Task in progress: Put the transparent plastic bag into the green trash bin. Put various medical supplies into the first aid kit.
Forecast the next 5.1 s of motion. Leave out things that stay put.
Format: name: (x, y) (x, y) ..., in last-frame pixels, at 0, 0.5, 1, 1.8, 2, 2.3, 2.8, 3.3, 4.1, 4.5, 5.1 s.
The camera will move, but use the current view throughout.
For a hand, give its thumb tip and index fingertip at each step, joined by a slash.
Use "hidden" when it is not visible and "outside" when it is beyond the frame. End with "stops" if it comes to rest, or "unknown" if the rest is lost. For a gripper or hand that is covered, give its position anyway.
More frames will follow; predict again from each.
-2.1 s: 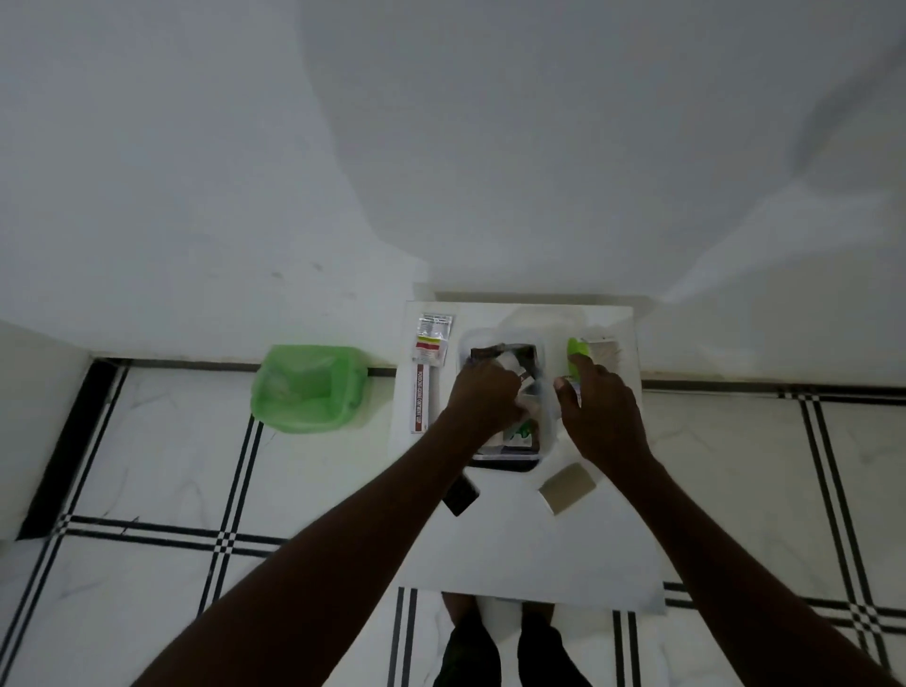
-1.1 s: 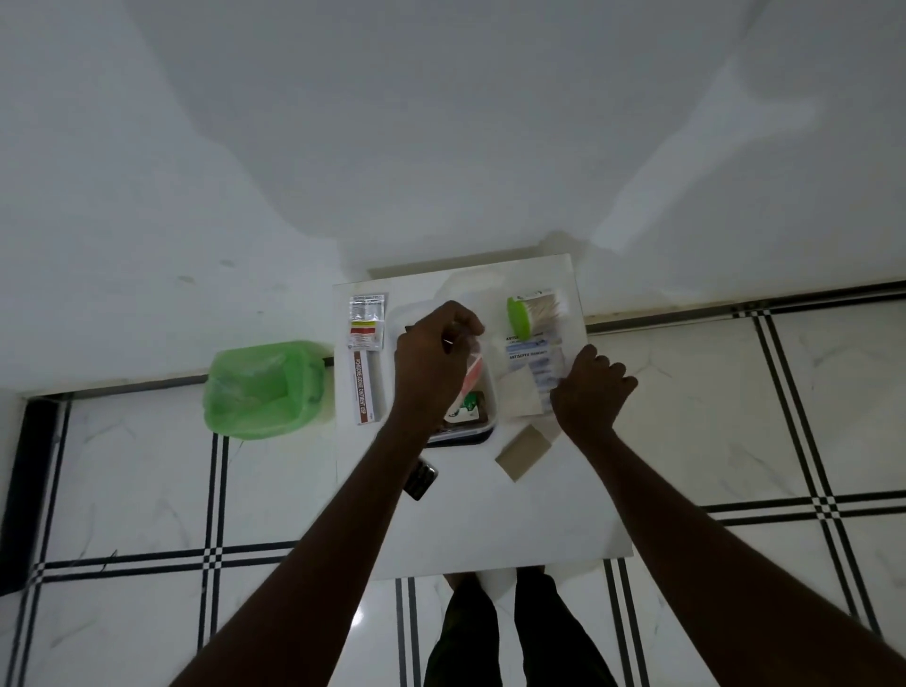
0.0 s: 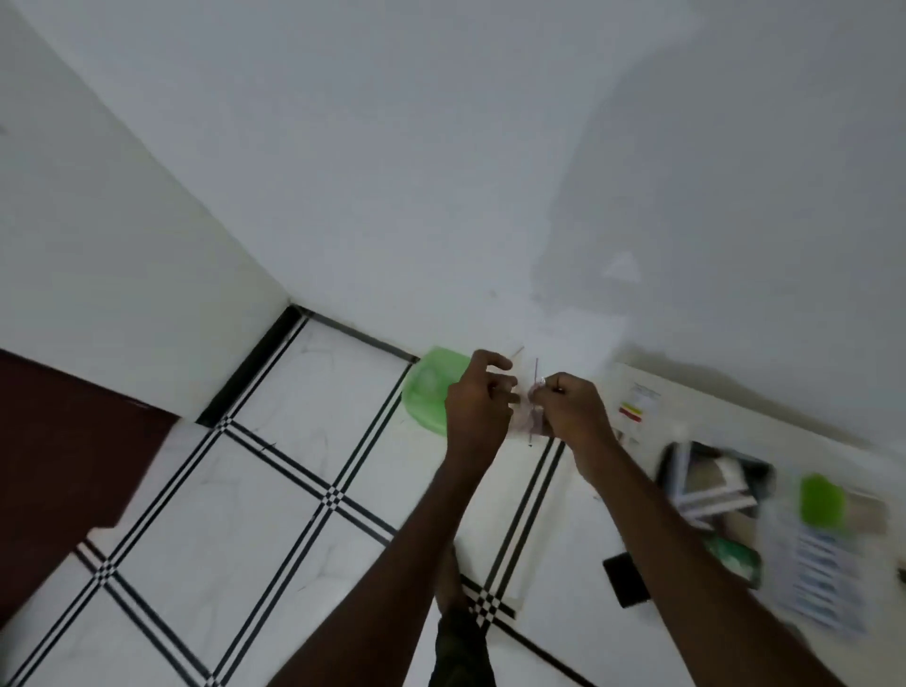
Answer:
transparent plastic bag: (527, 402) (430, 373) (427, 383) (441, 392) (439, 402) stops
tan bandage roll: (761, 638) (761, 638) (761, 638) (761, 638) (761, 638) (761, 638) (761, 638) (761, 638) (803, 601) (696, 502) (702, 508)
small black box: (627, 579) (627, 579) (627, 579) (627, 579) (627, 579) (627, 579) (627, 579) (627, 579) (637, 578) (619, 568) (745, 449)
left hand: (495, 390)/(505, 371) (420, 383)/(426, 375) (421, 393)/(423, 387) (434, 403)/(444, 393) (438, 410)/(452, 403) (439, 385)/(445, 381) (457, 321)/(465, 310) (754, 495)/(768, 482) (629, 598)/(637, 566) (620, 578)/(615, 553) (731, 441)/(735, 442)
right hand: (532, 393)/(532, 401) (432, 380)/(428, 378) (442, 387)/(451, 395) (459, 403)/(460, 396) (463, 409)/(466, 402) (458, 395)/(461, 390) (481, 314)/(481, 303) (821, 486)/(813, 468) (774, 589)/(839, 588) (692, 508)/(729, 502) (733, 525)/(736, 507)

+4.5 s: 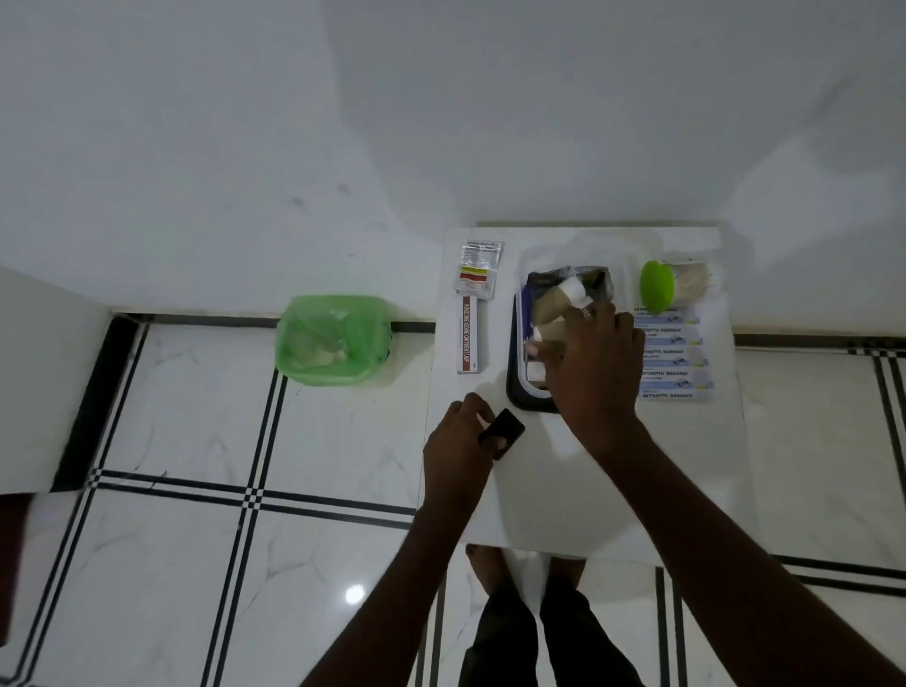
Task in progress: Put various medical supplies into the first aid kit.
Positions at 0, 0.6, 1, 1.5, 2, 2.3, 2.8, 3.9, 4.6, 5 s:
tan bandage roll: (548, 334) (557, 331) (570, 317) (560, 326) (589, 311) stops
small black box: (501, 432) (571, 251) (570, 264) hidden hidden hidden hidden hidden hidden hidden
cotton swab tub with green lid: (674, 285) (674, 285) (674, 285) (674, 285) (674, 285) (670, 281) (575, 279) (576, 288) stops
white and red ointment carton: (469, 334) (469, 334) (469, 334) (469, 334) (469, 334) (469, 334) (469, 316) (626, 297) (599, 289) (612, 307)
white and red ointment carton: (580, 310) (580, 310) (580, 310) (580, 310) (591, 300) (597, 295) hidden (616, 293) hidden hidden
left hand: (501, 441)/(490, 419) (549, 250)/(553, 249) (543, 273)/(543, 271) (520, 302)/(527, 298) (601, 272)/(605, 257) (604, 290)/(605, 276) (494, 324)/(471, 296) (571, 310)/(561, 279) (554, 315)/(546, 268) (541, 303)/(546, 264)
right hand: (543, 340)/(574, 319) (577, 338)/(581, 321) (584, 335)/(584, 327) (565, 374)/(571, 337) (690, 299)/(694, 244) (687, 307)/(677, 259) (582, 306)/(579, 238) (623, 262)/(639, 239) (593, 326)/(616, 253) (660, 305)/(672, 275)

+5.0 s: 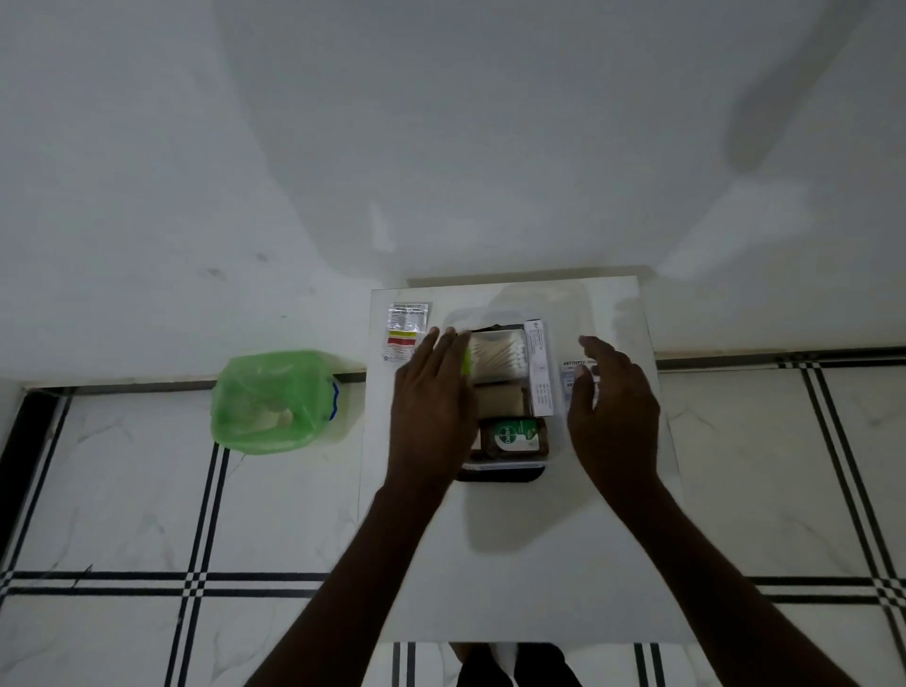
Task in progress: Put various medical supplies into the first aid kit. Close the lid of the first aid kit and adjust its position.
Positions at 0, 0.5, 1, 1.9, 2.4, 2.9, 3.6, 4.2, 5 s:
white and red ointment carton: (539, 367) (539, 367) (539, 367) hidden hidden hidden (492, 359) hidden hidden
silver pill strip with red and yellow label: (405, 329) (405, 329) (418, 334) (492, 402) hidden hidden hidden hidden hidden
sheet of antiseptic bandages: (575, 382) (595, 405) (583, 398) (530, 392) (466, 413) (471, 412) (434, 395) hidden hidden
clear plastic first aid box: (501, 394) (501, 394) (501, 394) (501, 394) (501, 394) (501, 394) (454, 383) (461, 380) (508, 378)
black lid with first aid label: (501, 475) (501, 475) (501, 475) (501, 475) (501, 475) (501, 475) (528, 414) (515, 375) (495, 378)
left hand: (460, 378)/(463, 335) (431, 352)/(435, 326) (423, 352)/(398, 329) (496, 418)/(488, 387) (477, 392)/(453, 353) (465, 359)/(430, 326) (398, 387)/(404, 368) (435, 382)/(446, 367) (458, 371)/(444, 365)
right hand: (580, 369)/(589, 337) (578, 408)/(636, 371) (591, 380)/(605, 372) (580, 349)/(588, 338) (502, 372)/(527, 346) (503, 400)/(543, 349) (552, 414)/(561, 422) (458, 392)/(467, 372) (553, 365)/(563, 364)

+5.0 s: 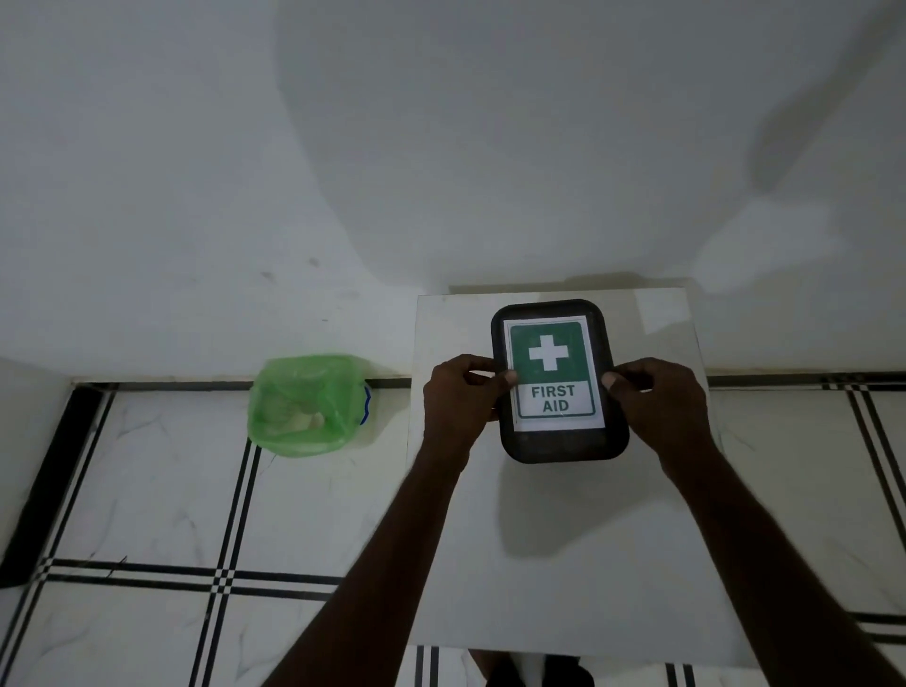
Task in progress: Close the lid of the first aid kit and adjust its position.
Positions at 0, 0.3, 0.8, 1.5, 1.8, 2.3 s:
left hand: (512, 375)/(496, 369) (512, 364)/(496, 368) (520, 436)/(506, 437) (512, 299)/(505, 326) (510, 303)/(506, 327) (514, 373)/(516, 356)
right hand: (608, 373)/(616, 372) (604, 370)/(609, 374) (607, 431)/(609, 436) (581, 291)/(590, 316) (582, 292)/(592, 323) (599, 379)/(584, 381)

